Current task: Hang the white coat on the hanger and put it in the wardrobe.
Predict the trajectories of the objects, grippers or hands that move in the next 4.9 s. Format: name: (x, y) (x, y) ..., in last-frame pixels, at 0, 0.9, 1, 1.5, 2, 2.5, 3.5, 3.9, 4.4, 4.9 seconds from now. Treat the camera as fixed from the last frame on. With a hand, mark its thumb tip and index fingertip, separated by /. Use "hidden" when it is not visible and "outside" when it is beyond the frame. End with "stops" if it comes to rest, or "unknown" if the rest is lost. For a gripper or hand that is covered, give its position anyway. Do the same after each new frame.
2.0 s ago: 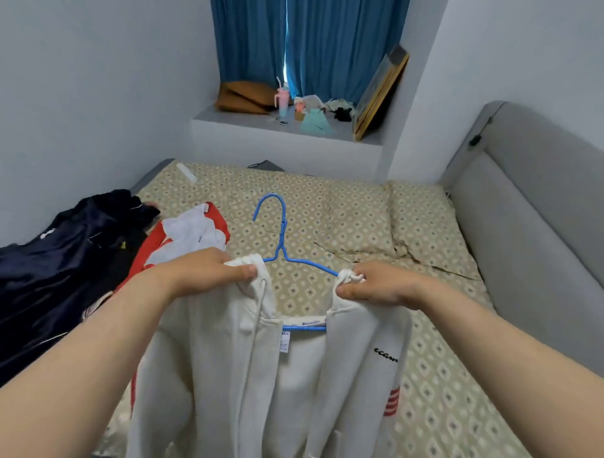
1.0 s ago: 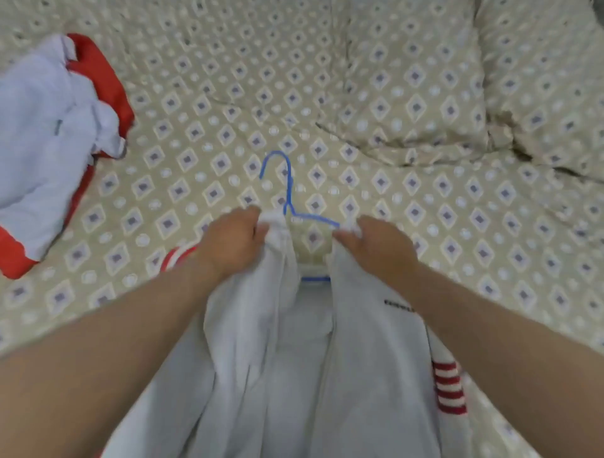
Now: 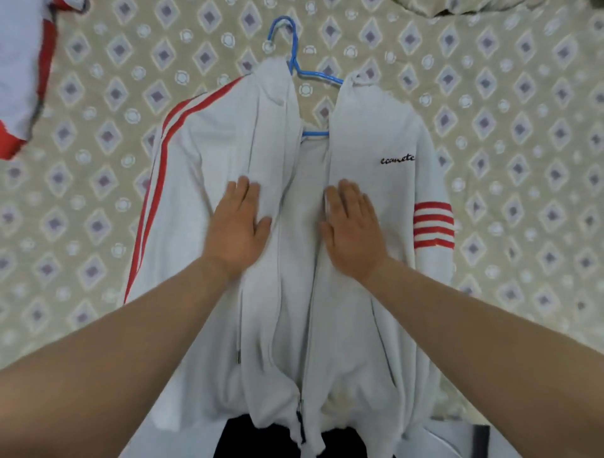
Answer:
white zip hoodie with red stripes: (293, 246) (282, 248) (280, 255) (272, 273) (277, 286) (274, 289) (271, 280) (290, 276) (294, 269) (296, 264)
left hand: (266, 218)/(252, 187) (281, 350)/(257, 355) (272, 349)/(255, 359) (261, 381)/(258, 368) (300, 421)/(283, 420) (305, 408)/(287, 421) (294, 413)/(281, 409) (309, 243)/(293, 265) (314, 255)/(298, 265) (314, 257)/(299, 265)
right hand: (327, 223)/(336, 192) (287, 373)/(301, 353) (283, 391)/(303, 367) (298, 405)/(295, 384) (295, 393)/(295, 386) (302, 380)/(299, 384) (316, 244)/(309, 254) (309, 238)/(305, 239) (308, 213)/(306, 218) (314, 184)/(306, 193)

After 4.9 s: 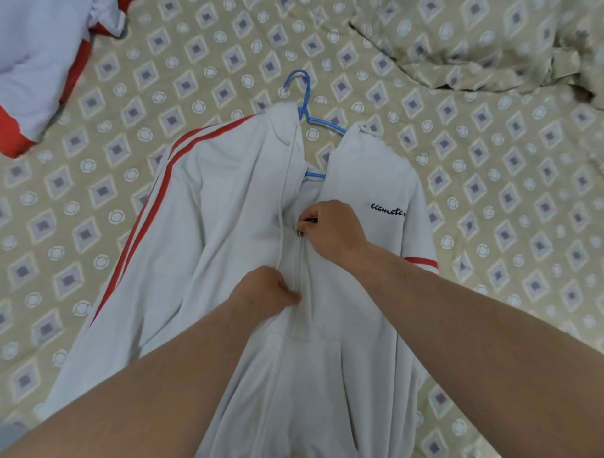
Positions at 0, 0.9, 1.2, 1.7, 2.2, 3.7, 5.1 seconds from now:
white zip hoodie with red stripes: (278, 302) (291, 260) (291, 259) (296, 264) (291, 266) hidden hidden
blue clothes hanger: (306, 112) (306, 112) (306, 112) (303, 118) (292, 94) hidden hidden
left hand: (298, 297)/(281, 303) (315, 196)/(305, 212) (316, 201)/(302, 213) (276, 129)/(252, 136) (275, 111)/(242, 117) unknown
right hand: (307, 224)/(298, 232) (328, 146)/(319, 153) (323, 134)/(319, 140) (350, 159)/(364, 166) (359, 149)/(392, 148) unknown

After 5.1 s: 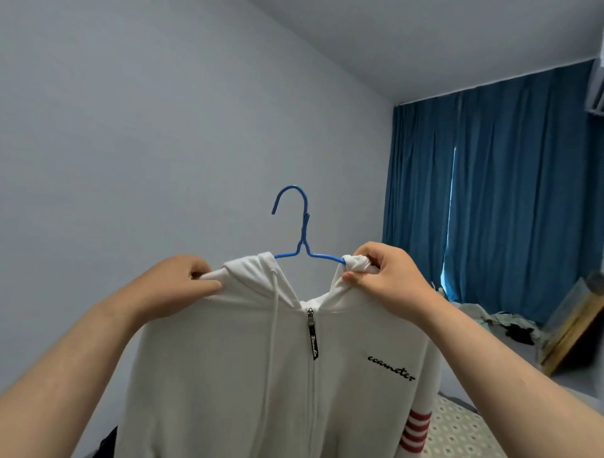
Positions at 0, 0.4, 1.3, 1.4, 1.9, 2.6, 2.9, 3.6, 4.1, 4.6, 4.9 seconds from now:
white zip hoodie with red stripes: (288, 378) (296, 389) (292, 416) (294, 408) (312, 416) outside outside hidden hidden hidden hidden
blue clothes hanger: (304, 244) (282, 263) (299, 292) (294, 297) (300, 294) (123, 353) outside hidden hidden hidden hidden
left hand: (218, 282)/(207, 286) (280, 265)/(265, 289) (294, 292)/(275, 312) (290, 298)/(270, 316) (298, 296)/(289, 317) (133, 414)/(116, 422) outside unknown
right hand: (344, 273)/(352, 271) (323, 286)/(332, 288) (332, 336)/(316, 334) (339, 311)/(321, 298) (330, 296)/(321, 286) (173, 359)/(159, 352) outside outside unknown

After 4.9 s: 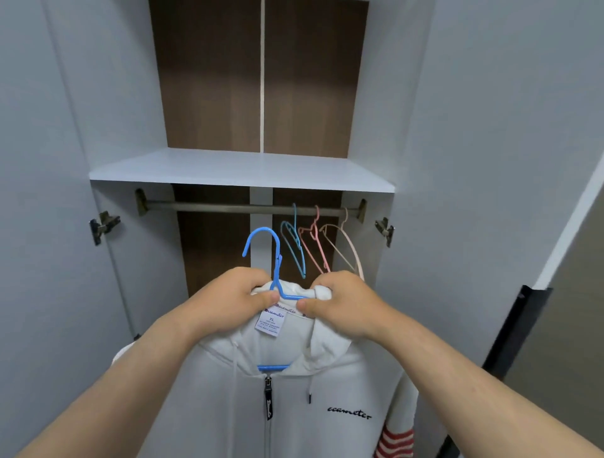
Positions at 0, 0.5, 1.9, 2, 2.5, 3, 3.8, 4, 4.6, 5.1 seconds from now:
white zip hoodie with red stripes: (269, 401) (255, 345) (270, 296) (268, 296) (264, 304) (269, 307) (269, 307) (269, 307) hidden hidden
blue clothes hanger: (277, 284) (255, 251) (267, 219) (267, 218) (266, 231) (266, 232) (266, 232) hidden hidden hidden
left hand: (279, 293)/(263, 303) (257, 257)/(251, 262) (243, 206)/(234, 211) (243, 206)/(234, 211) (244, 206)/(236, 211) (254, 216)/(253, 218) (333, 286)/(345, 273) (360, 315)/(378, 296) outside unknown
right hand: (295, 303)/(313, 306) (267, 262)/(267, 267) (269, 228)/(272, 235) (268, 227)/(270, 233) (269, 238)/(270, 243) (276, 241)/(284, 235) (372, 317)/(379, 299) (403, 363)/(414, 341) outside unknown

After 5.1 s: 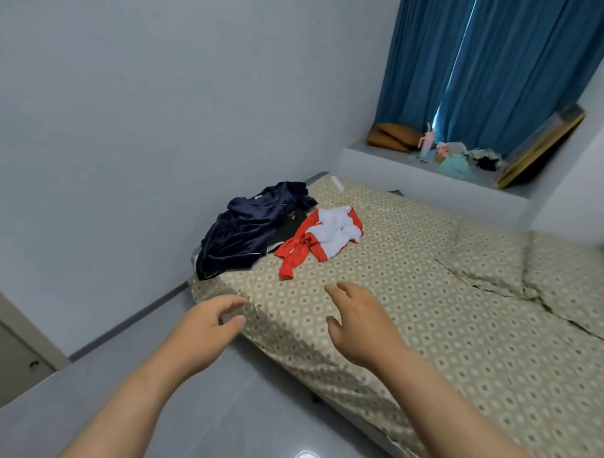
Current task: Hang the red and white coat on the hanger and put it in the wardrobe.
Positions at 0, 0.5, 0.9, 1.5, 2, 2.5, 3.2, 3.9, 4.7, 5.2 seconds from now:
red and white jacket: (323, 236) (323, 236) (323, 236) (323, 236) (323, 236) (324, 235) (325, 241) (314, 274) (313, 301) (309, 294)
left hand: (241, 317)/(249, 299) (306, 234)/(311, 226) (302, 197)/(306, 193) (299, 182)/(302, 181) (308, 202)/(309, 203) (312, 225)/(310, 223) (307, 242)/(310, 243) (296, 286)/(287, 283) (323, 257)/(323, 254) (320, 253)/(321, 255)
right hand: (327, 315)/(325, 282) (365, 239)/(364, 219) (360, 207)/(362, 192) (356, 197)/(360, 190) (351, 217)/(354, 212) (332, 246)/(336, 247) (334, 254)/(330, 251) (335, 297)/(337, 296) (348, 281)/(346, 281) (337, 255)/(341, 250)

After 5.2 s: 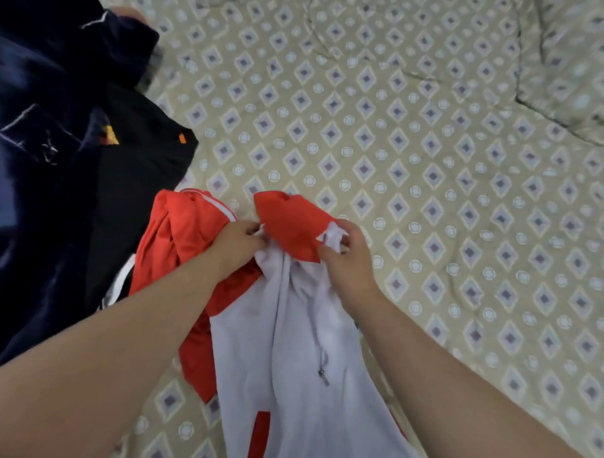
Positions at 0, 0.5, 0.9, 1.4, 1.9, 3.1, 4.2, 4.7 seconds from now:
red and white jacket: (283, 326) (272, 324) (256, 334) (257, 343) outside hidden hidden hidden
left hand: (264, 239)/(268, 241) (235, 258)/(240, 245) (240, 244)/(254, 248) (277, 257)/(279, 238) unknown
right hand: (323, 243)/(330, 220) (346, 235)/(350, 224) (262, 275)/(251, 245) (291, 264)/(269, 269) unknown

